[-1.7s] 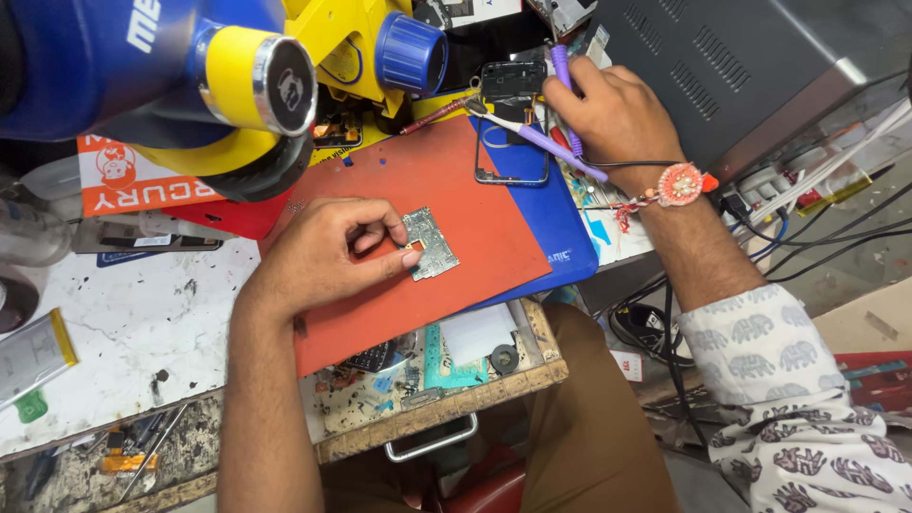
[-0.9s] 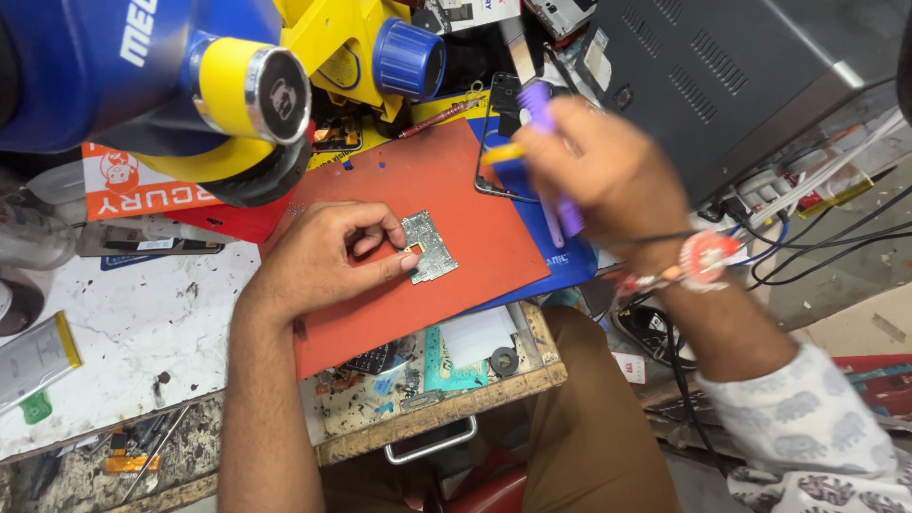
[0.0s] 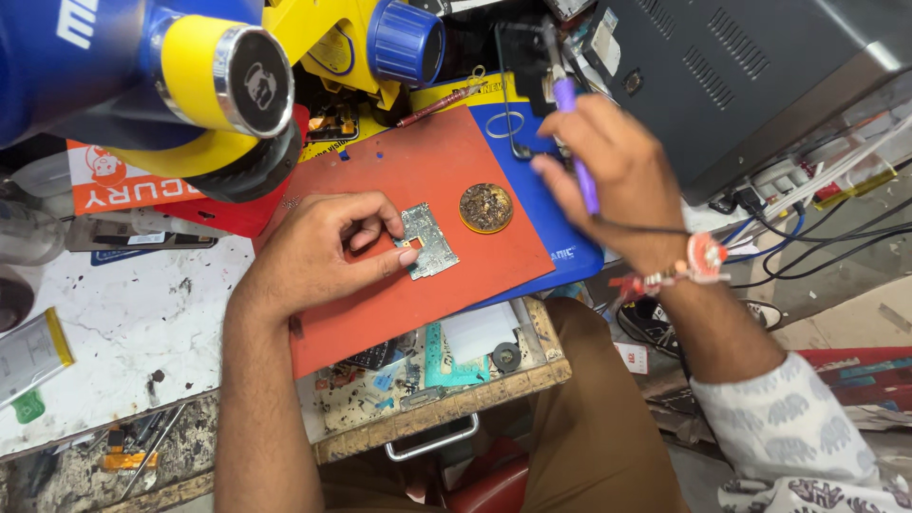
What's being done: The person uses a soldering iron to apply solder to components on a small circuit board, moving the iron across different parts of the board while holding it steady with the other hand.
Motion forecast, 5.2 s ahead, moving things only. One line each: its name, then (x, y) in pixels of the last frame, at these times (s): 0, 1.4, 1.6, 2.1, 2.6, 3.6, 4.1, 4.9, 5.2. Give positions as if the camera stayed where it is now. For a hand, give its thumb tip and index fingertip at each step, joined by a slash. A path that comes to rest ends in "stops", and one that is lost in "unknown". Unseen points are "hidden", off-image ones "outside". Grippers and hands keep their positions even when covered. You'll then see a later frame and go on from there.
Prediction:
purple soldering iron: (570, 117) (588, 177) (589, 179) (589, 178) (590, 178) (568, 209) (554, 228) stops
black phone frame: (533, 94) (531, 113) stops
left hand: (408, 260)/(387, 242) (420, 300)/(410, 213) (419, 298)/(411, 214) (419, 299)/(410, 214) (421, 297)/(411, 215) (411, 301)/(422, 222) stops
right hand: (538, 167)/(548, 134) (551, 175)/(547, 177) (552, 176)/(548, 178) (553, 174)/(548, 177) (555, 173)/(549, 177) (544, 217)/(531, 212) (533, 240)/(522, 228) stops

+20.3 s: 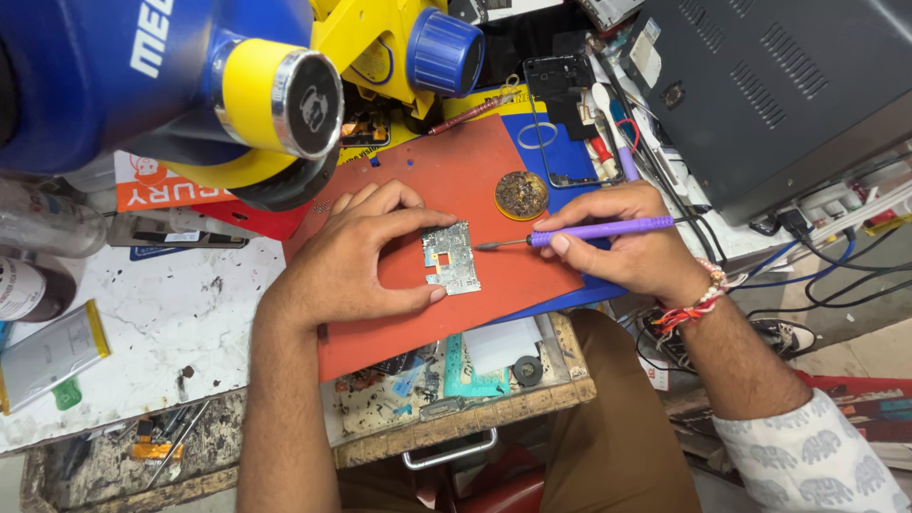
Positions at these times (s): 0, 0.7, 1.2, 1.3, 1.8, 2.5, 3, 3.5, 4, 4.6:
purple soldering iron: (580, 232) (616, 210) (580, 235) stops
right hand: (554, 242)/(544, 231) (586, 199)/(586, 193) (556, 245)/(546, 236) (557, 246)/(546, 237) (554, 245)/(545, 233) (552, 244)/(543, 232) (550, 243)/(540, 231) (550, 244)/(540, 232) stops

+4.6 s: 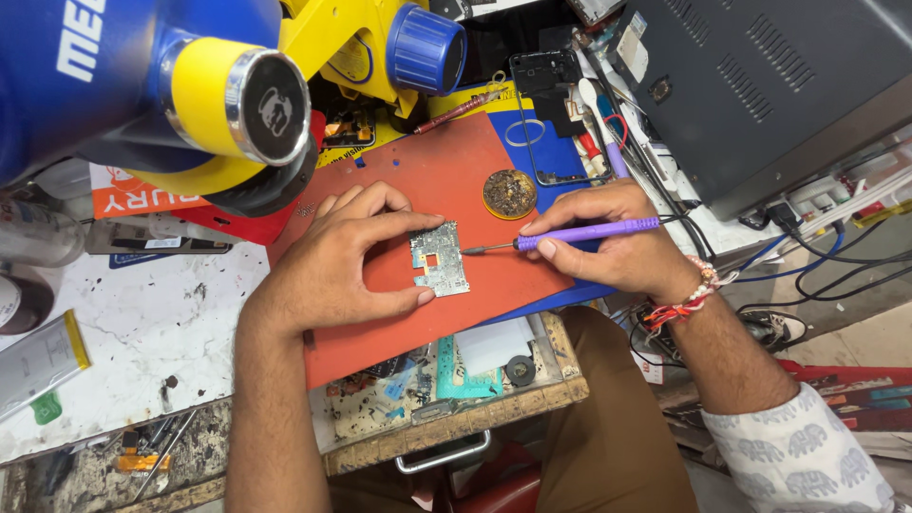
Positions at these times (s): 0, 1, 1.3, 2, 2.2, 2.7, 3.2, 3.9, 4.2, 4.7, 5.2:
left hand: (423, 306)/(436, 227) (421, 306)/(433, 227) (422, 305)/(434, 227) (420, 305)/(433, 227) (422, 305)/(434, 227) (422, 306)/(433, 226) (423, 305)/(435, 225) (422, 306)/(435, 227) (427, 327)/(425, 224) (445, 328)/(426, 237) (466, 318)/(411, 251)
right hand: (542, 249)/(532, 236) (543, 249)/(533, 236) (541, 250)/(532, 239) (542, 250)/(532, 240) (542, 250)/(532, 240) (540, 248)/(532, 237) (539, 249)/(530, 236) (543, 245)/(531, 234) (550, 234)/(538, 224) (555, 237)/(543, 232) (558, 239)/(544, 232)

